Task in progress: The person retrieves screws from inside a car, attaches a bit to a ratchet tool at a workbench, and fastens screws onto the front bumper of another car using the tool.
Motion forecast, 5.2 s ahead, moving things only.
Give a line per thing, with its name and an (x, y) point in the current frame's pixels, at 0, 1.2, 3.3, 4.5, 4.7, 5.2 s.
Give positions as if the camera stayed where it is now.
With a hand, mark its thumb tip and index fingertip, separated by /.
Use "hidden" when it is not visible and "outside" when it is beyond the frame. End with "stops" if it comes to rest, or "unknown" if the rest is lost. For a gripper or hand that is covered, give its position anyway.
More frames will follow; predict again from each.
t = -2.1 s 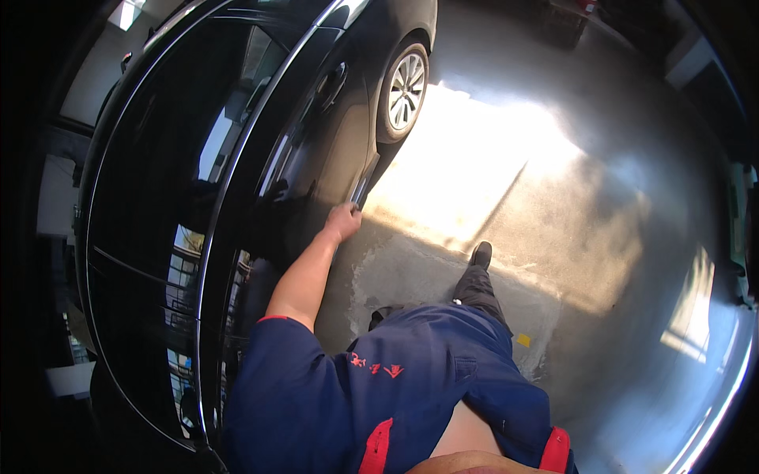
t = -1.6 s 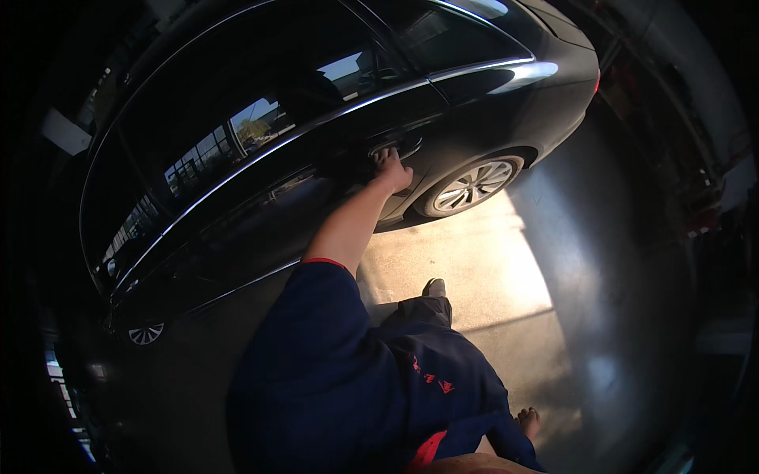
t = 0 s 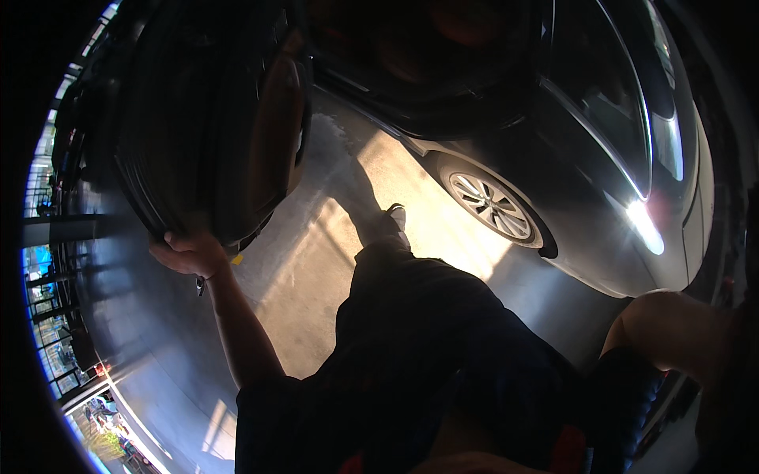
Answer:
black car rear door: (225, 136) (181, 134) (178, 150) hidden hidden hidden
left hand: (166, 239)/(162, 232) (135, 295)/(132, 305) (123, 302)/(125, 294) (632, 370)/(631, 365) (653, 353)/(651, 349) (671, 283)/(668, 278)

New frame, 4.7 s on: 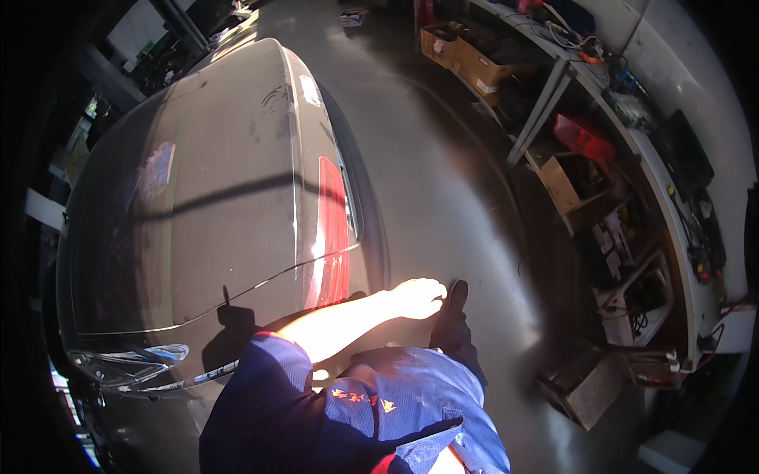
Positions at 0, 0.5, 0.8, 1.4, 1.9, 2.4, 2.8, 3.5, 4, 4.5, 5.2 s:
black car rear door: hidden hidden hidden hidden (138, 127) (138, 127) (136, 128) (136, 179) (132, 174) (126, 180) (126, 180)
left hand: (434, 306)/(436, 299) (395, 179)/(392, 180) (383, 101)/(381, 102) (329, 56)/(328, 60) (279, 44)/(281, 46) (233, 81)/(236, 84) (177, 100)/(172, 106) (165, 120)/(159, 127) (164, 120)/(158, 127) (163, 121)/(157, 126) (148, 138)/(147, 141)
right hand: (480, 417)/(477, 416) (547, 141)/(544, 143) (499, 123)/(498, 125) (399, 24)/(398, 25) (342, 29)/(343, 30) (257, 40)/(257, 40) (195, 80)/(195, 83) (160, 142)/(156, 151) (159, 130)/(158, 134) (169, 99)/(170, 100) (165, 170)/(166, 171)

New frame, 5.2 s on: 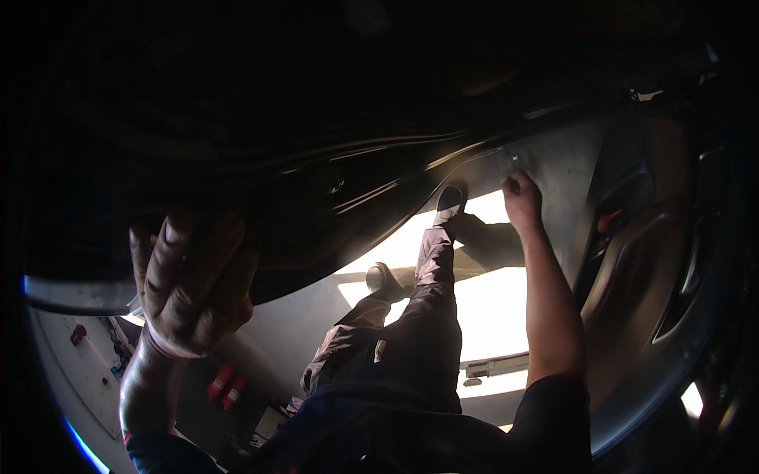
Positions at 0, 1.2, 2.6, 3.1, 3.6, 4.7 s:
handful of metal screws: hidden hidden hidden hidden (522, 133) (463, 418)
left hand: (230, 274)/(243, 252) (276, 280)/(264, 262) (260, 311)/(247, 309) (294, 293)/(266, 280) (285, 287)/(271, 277) (435, 422)/(450, 426)
right hand: (505, 181)/(505, 180) (454, 8)/(453, 1) (476, 9)/(473, 8) (476, 9)/(477, 13) (525, 109)/(515, 123) (477, 408)/(466, 411)

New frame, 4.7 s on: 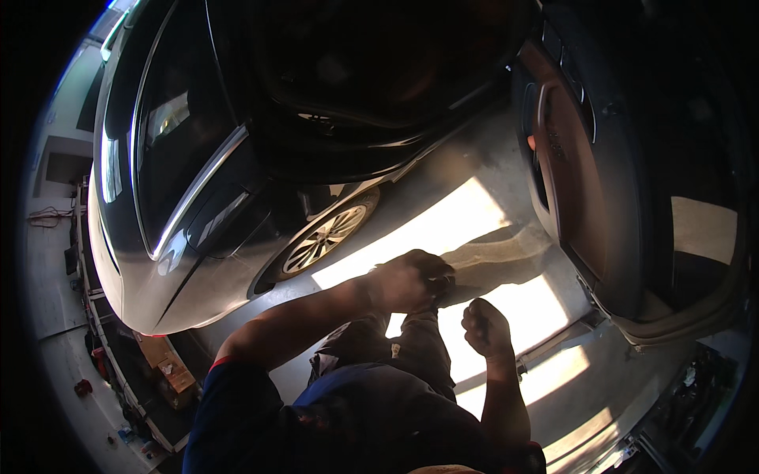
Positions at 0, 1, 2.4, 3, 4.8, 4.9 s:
black car rear door: (617, 196) (596, 156) (409, 47) (409, 47) hidden hidden
handful of metal screws: (477, 322) hidden (692, 178) (701, 121) hidden hidden
left hand: (432, 292)/(448, 286) (675, 361)/(678, 336) (690, 169)/(695, 183) (699, 111)/(704, 119) unknown
right hand: (487, 304)/(476, 309) (535, 415)/(528, 420) (706, 184)/(696, 169) (718, 126)/(715, 119) unknown

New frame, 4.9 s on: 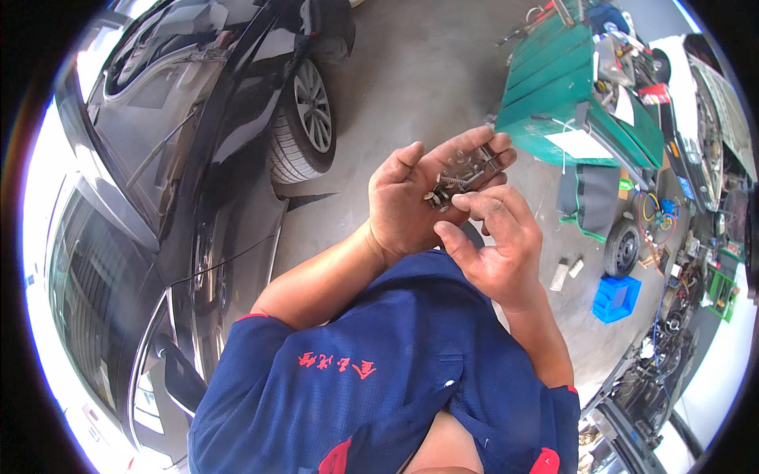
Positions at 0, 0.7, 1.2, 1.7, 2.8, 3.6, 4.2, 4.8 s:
handful of metal screws: (460, 179) (432, 83) (409, 96) (389, 103) (388, 96) (381, 111) stops
small dark screw: hidden hidden (408, 135) (421, 115) hidden (437, 109) (421, 118) (397, 135)
left hand: (416, 136)/(490, 131) (372, 59)/(446, 40) (346, 78)/(421, 50) (323, 87)/(400, 59) (320, 91)/(396, 58) (347, 95)/(390, 68) (342, 92)/(386, 63) (339, 95)/(388, 63)
right hand: (451, 225)/(465, 205) (449, 123)/(446, 105) (420, 139)/(417, 122) (430, 117)/(415, 103) (385, 148)/(375, 132) (449, 105)/(436, 96) (426, 122)/(422, 106) (405, 138)/(400, 122)

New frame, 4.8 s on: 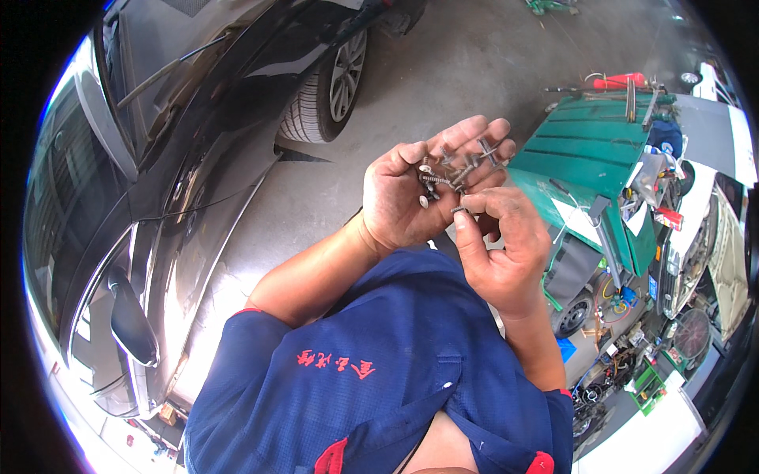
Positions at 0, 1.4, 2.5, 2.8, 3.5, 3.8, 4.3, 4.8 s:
handful of metal screws: (453, 173) (454, 183) (441, 181) (436, 190) (484, 109) (508, 70) (522, 2) outside
left hand: (424, 136)/(486, 117) (423, 152)/(491, 125) (408, 140)/(481, 117) (416, 150)/(483, 127) (475, 79)/(509, 79) (506, 55)/(516, 60) outside outside
right hand: (467, 216)/(473, 203) (451, 217)/(458, 201) (490, 205)/(485, 185) (476, 188)/(473, 157) (538, 118)/(535, 92) (601, 78)/(584, 64) (584, 34)/(575, 30) outside

